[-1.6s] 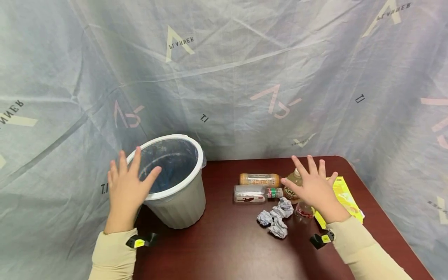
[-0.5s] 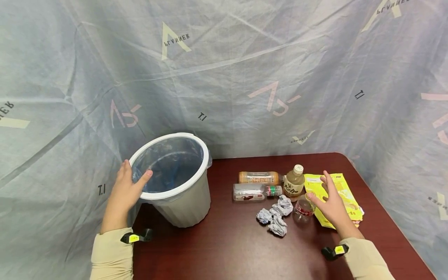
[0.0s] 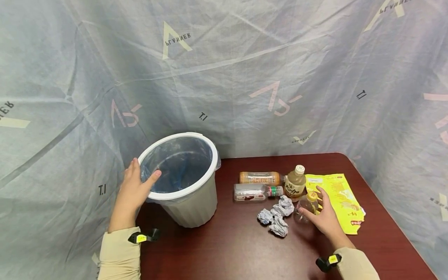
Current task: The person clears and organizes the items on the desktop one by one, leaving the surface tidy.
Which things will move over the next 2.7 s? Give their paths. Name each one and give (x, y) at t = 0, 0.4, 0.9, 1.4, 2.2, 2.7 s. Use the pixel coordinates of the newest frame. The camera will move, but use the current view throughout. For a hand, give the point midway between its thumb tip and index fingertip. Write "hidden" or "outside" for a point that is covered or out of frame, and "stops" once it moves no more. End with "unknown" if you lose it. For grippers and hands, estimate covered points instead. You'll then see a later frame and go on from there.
gray trash bin with white rim: (181, 179) (185, 179) (190, 179) (192, 181) (196, 183) (199, 184)
small clear bottle with yellow cap: (306, 207) (306, 206) (312, 196) (310, 181) (284, 161) (263, 147)
right hand: (310, 197) (309, 203) (313, 192) (311, 176) (284, 154) (263, 139)

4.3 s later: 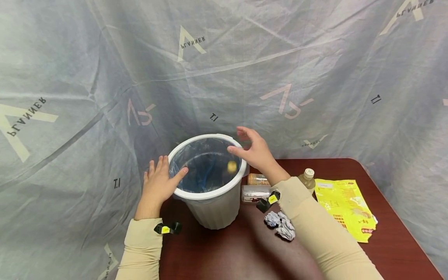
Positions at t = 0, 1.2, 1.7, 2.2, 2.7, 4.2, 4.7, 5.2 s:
right hand: (233, 138) (302, 138) (318, 154) (348, 169) (361, 194) unknown

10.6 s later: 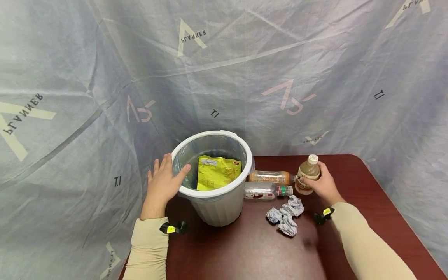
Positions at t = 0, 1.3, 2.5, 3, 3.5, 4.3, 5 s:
brown tea bottle with white cap: (307, 175) (255, 111) (228, 172) stops
right hand: (310, 170) (255, 105) (228, 112) (251, 112) (280, 130) (282, 163) (284, 177)

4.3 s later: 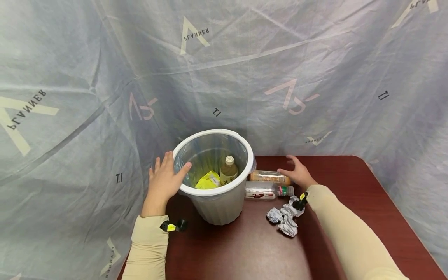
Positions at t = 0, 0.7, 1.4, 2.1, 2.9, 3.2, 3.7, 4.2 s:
orange-labeled plastic bottle: (272, 177) (273, 176) (275, 167) (277, 148) (256, 128) (238, 134) (221, 145) (216, 183)
right hand: (284, 163) (286, 177) (287, 168) (291, 147) (272, 128) (255, 132) (239, 135) (255, 126)

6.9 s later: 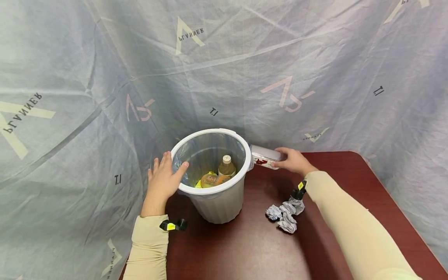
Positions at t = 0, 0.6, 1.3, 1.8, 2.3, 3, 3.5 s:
clear bottle with red, white and green label: (270, 158) (266, 130) (238, 127) (223, 132) (211, 173) stops
right hand: (274, 158) (271, 130) (245, 125) (229, 129) (233, 118) (270, 132) (290, 162)

